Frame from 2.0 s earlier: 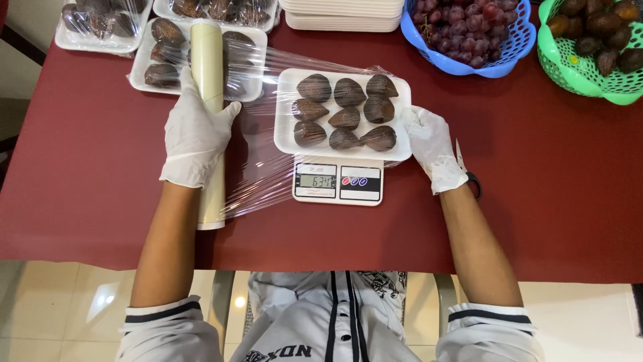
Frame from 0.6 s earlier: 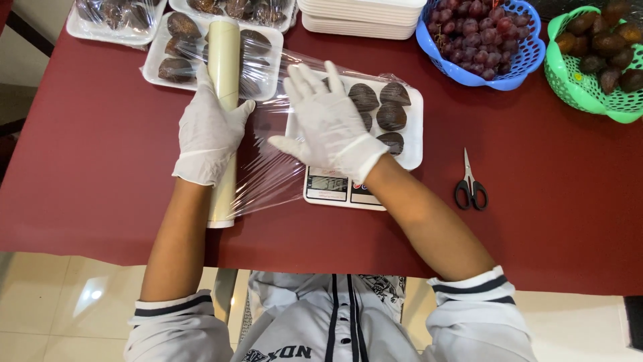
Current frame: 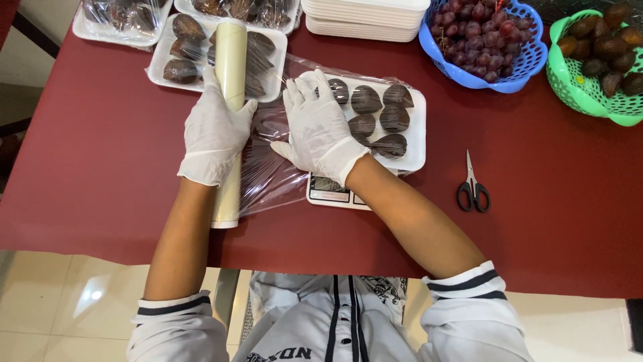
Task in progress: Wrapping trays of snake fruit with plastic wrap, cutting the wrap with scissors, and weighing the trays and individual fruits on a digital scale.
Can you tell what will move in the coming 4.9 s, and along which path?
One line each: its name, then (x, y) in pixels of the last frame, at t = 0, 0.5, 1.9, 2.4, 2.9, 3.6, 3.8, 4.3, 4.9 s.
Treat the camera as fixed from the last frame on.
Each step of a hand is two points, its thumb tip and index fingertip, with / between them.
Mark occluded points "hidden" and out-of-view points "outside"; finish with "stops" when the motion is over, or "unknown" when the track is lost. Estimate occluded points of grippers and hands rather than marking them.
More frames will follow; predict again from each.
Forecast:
black-handled scissors: (471, 184) (471, 184) (473, 184) (474, 183) (473, 184) (335, 256) (287, 270) (255, 241) (252, 228)
right hand: (271, 146)/(285, 85) (268, 147)/(283, 88) (468, 200)/(484, 181) (473, 198)/(490, 183) (472, 200)/(484, 186) (319, 283)/(315, 257) (279, 278)/(273, 277) (239, 256)/(256, 253) (247, 244)/(252, 242)

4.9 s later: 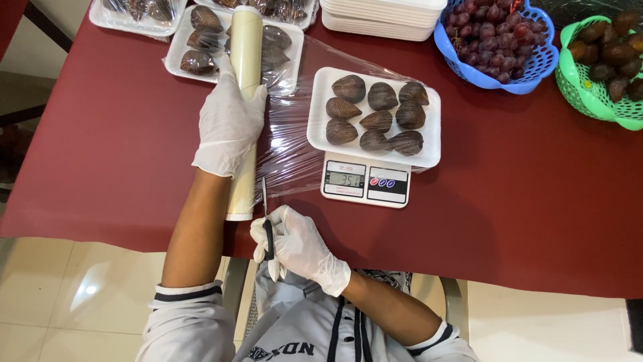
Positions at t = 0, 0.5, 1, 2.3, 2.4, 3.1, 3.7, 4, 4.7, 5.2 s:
roll of plastic wrap: (243, 114) (244, 114) (244, 114) (244, 115) (244, 116) (241, 118) (237, 122) (235, 122) (233, 129) (231, 132)
black-handled scissors: (267, 221) (266, 203) (265, 188) (264, 153) (263, 151) (261, 139) (260, 131) (259, 124) (258, 111) (257, 99)
left hand: (263, 88)/(221, 56) (263, 90)/(225, 59) (263, 89)/(227, 60) (253, 79)/(224, 59) (253, 80)/(224, 59) (252, 83)/(235, 81) (247, 87)/(234, 77) (245, 88)/(232, 68) (243, 94)/(228, 65) (245, 89)/(220, 70)
right hand: (261, 237)/(266, 235) (265, 225)/(270, 219) (261, 208)/(269, 206) (244, 151)/(260, 170) (243, 151)/(258, 167) (243, 137)/(258, 156) (242, 122)/(260, 146) (242, 118)/(261, 141) (240, 105)/(258, 130) (247, 101)/(254, 114)

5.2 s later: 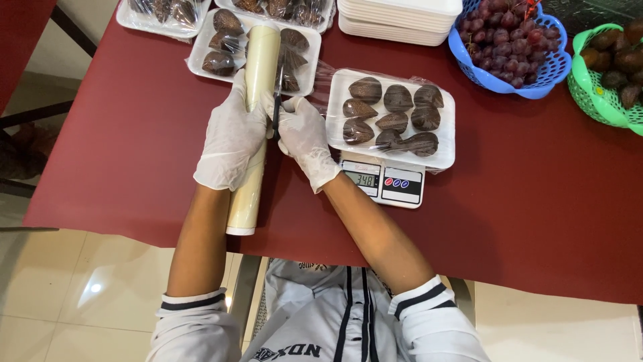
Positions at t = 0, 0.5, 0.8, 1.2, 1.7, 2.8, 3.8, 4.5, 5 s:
roll of plastic wrap: (252, 131) (252, 130) (250, 129) (249, 130) (248, 132) (210, 140) (195, 141) (181, 150) (181, 152)
black-handled scissors: (277, 100) (277, 90) (276, 86) (275, 79) (274, 72) (248, 101) (553, 198) (548, 197) (544, 193)
left hand: (268, 89)/(244, 71) (270, 89)/(243, 71) (274, 91)/(244, 71) (272, 92)/(243, 72) (266, 96)/(238, 76) (219, 105)/(187, 84) (201, 107)/(161, 88) (194, 122)/(139, 101) (193, 122)/(156, 117)
right hand: (268, 101)/(273, 114) (272, 94)/(273, 105) (273, 90)/(276, 99) (272, 82)/(275, 91) (271, 77)/(275, 85) (236, 107)/(239, 105) (534, 198)/(555, 204) (534, 199)/(552, 215) (539, 203)/(544, 210)

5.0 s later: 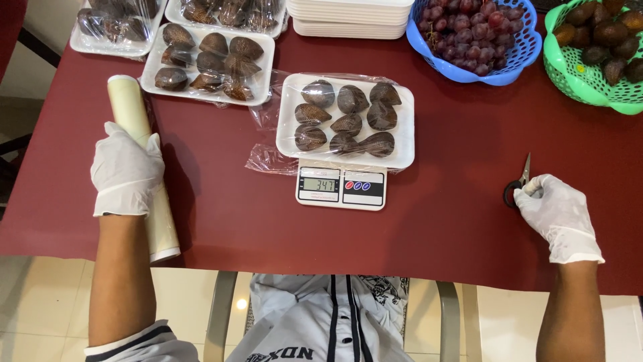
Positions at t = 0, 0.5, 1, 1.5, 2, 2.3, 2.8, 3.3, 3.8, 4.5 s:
left hand: (154, 137)/(117, 136) (149, 138)/(100, 127) (145, 141)/(101, 131) (181, 142)/(178, 177) (268, 87)/(253, 113) (262, 92)/(258, 107) (259, 84)/(257, 114) (254, 88)/(243, 104) (268, 99)/(262, 116) (294, 105)/(285, 109)
right hand: (519, 194)/(524, 201) (487, 152)/(486, 155) (410, 117)/(427, 144) (410, 115)/(428, 140) (409, 117)/(413, 142) stops

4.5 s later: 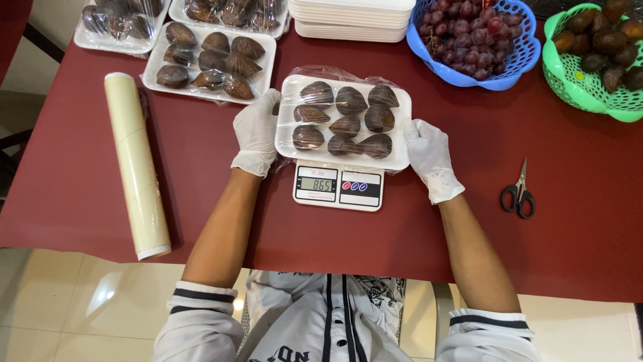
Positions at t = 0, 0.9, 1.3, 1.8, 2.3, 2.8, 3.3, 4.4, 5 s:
left hand: (293, 107)/(284, 110) (282, 111)/(289, 110) (292, 104)/(290, 117) (296, 99)/(292, 112) (280, 120)/(273, 129) (295, 162)/(285, 156) (293, 166)/(287, 159) stops
right hand: (411, 122)/(409, 145) (412, 121)/(411, 145) (412, 122)/(409, 143) (414, 122)/(407, 143) (415, 127)/(407, 158) (397, 172)/(399, 163) (394, 174)/(397, 170) stops

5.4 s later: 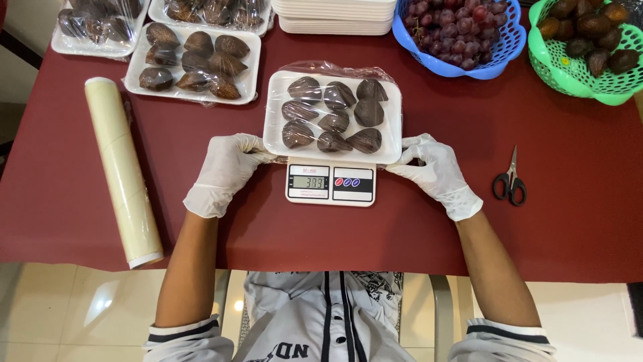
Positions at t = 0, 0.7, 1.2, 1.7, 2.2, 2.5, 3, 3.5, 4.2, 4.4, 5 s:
left hand: (280, 159)/(279, 149) (269, 140)/(266, 134) (252, 133)/(263, 121) (246, 137)/(262, 121) (245, 141)/(265, 116) (235, 129)/(236, 103) (279, 50)/(260, 82) (299, 69)/(286, 77) (287, 71)/(280, 74) (288, 72)/(286, 71) (302, 72)/(306, 70)
right hand: (388, 169)/(395, 163) (392, 153)/(400, 156) (398, 143)/(410, 145) (396, 145)/(418, 165) (401, 146)/(397, 141) (430, 137)/(416, 120) (389, 66)/(388, 92) (380, 70)/(379, 75) (382, 78)/(386, 82) (377, 78)/(381, 81) (380, 85)/(384, 87)

